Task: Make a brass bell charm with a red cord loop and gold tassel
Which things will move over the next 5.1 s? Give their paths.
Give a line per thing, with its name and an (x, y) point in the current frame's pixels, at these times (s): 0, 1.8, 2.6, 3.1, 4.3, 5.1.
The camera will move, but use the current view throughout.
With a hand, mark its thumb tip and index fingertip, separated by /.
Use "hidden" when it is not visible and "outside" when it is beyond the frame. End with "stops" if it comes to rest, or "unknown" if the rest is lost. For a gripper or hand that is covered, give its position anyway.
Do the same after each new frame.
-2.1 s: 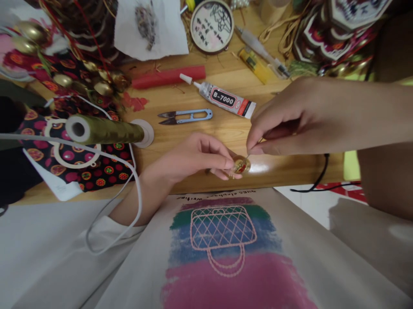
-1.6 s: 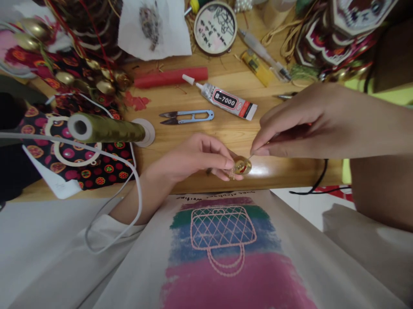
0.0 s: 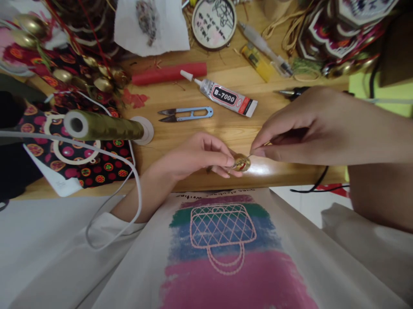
brass bell with gold thread: (241, 163) (240, 153) (241, 152) (243, 153) (245, 151) (248, 158)
left hand: (241, 166)/(234, 166) (238, 155)/(234, 155) (239, 154)/(234, 156) (239, 155)/(237, 157) (239, 155)/(242, 158) (242, 162)/(244, 165)
right hand: (260, 153)/(260, 163) (264, 148)/(263, 159) (263, 149)/(261, 156) (261, 150)/(258, 158) (275, 158)/(245, 165) (280, 170)/(250, 173)

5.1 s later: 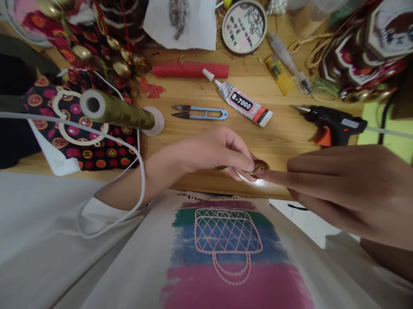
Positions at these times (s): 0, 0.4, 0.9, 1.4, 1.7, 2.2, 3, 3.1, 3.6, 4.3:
left hand: (253, 170)/(256, 174) (250, 170)/(254, 175) (253, 171)/(257, 177) (254, 171)/(256, 176) (256, 171)/(259, 178) (256, 174)/(258, 179) (257, 175)/(258, 181) stops
right hand: (294, 184)/(261, 182) (294, 186)/(259, 182) (294, 181)/(271, 185) (297, 182)/(266, 183) (298, 184)/(265, 183) (299, 185)/(268, 183) (298, 186)/(266, 182) (299, 186)/(267, 182) (300, 186)/(267, 179) (304, 194)/(271, 190)

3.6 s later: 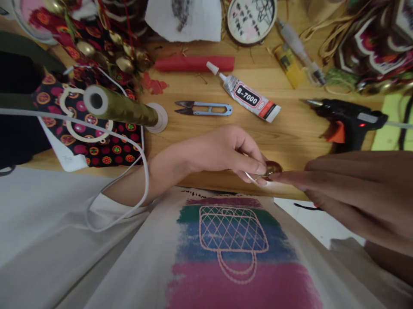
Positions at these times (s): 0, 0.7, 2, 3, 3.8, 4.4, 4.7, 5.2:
right hand: (310, 185)/(274, 177) (314, 193)/(278, 189) (313, 192)/(270, 176) (310, 189)/(270, 179) (311, 193)/(273, 185) (313, 196)/(276, 187) (310, 193)/(275, 188) (307, 196)/(274, 187)

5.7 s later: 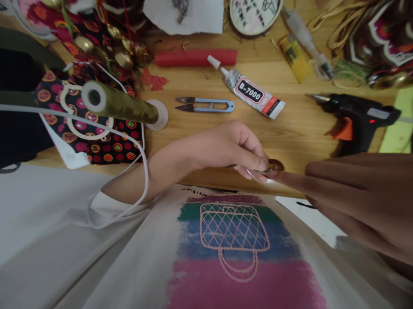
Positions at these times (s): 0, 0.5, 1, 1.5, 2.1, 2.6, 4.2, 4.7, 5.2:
right hand: (318, 194)/(284, 189) (324, 193)/(275, 183) (324, 186)/(282, 182) (325, 188)/(277, 180) (329, 189)/(282, 183) (328, 186)/(281, 181) unknown

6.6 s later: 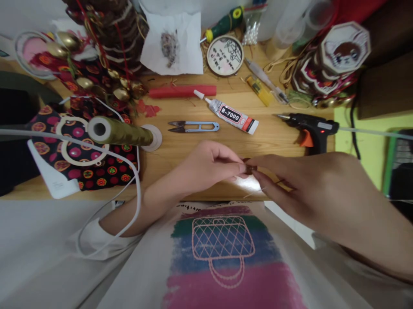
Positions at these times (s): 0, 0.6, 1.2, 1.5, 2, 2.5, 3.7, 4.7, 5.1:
brass bell with gold thread: (247, 167) (247, 168) (246, 167) (246, 167) (247, 168) (249, 169) (252, 170) (252, 174) (254, 175)
thin gold wire: (258, 181) (261, 184) (261, 177) (262, 178) (263, 179) (265, 179) (265, 179) (267, 177) (268, 177)
right hand: (263, 174)/(261, 177) (265, 178)/(268, 181) (258, 175)/(260, 176) (258, 175)/(258, 174) (260, 175)/(264, 180) (261, 174)/(264, 181) (268, 173)/(258, 167) (270, 167)/(251, 166) (270, 167)/(251, 170)

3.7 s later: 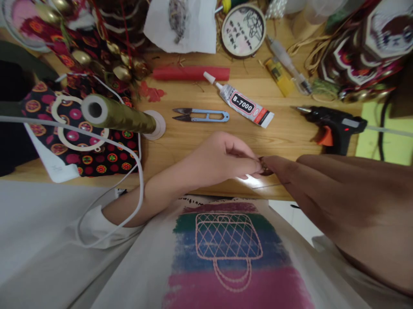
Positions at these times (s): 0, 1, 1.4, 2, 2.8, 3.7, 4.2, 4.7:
brass bell with gold thread: (265, 168) (267, 172) (268, 174) (270, 174) (273, 184) (275, 194) (262, 183) (241, 146)
thin gold wire: (281, 179) (285, 177) (287, 177) (289, 180) (297, 181) (302, 185) (289, 171) (253, 129)
left hand: (260, 169)/(263, 171) (264, 172)/(266, 174) (264, 176)/(268, 178) (268, 185)/(265, 179) (283, 194)/(259, 184) (286, 209)/(282, 193) (276, 174)/(270, 176) (245, 130)/(242, 139)
right hand: (286, 173)/(272, 165) (290, 166)/(267, 163) (291, 166)/(265, 168) (293, 165)/(275, 166) (292, 169)/(279, 169) (299, 180)/(284, 173) (285, 164)/(271, 163) (250, 140)/(242, 160)

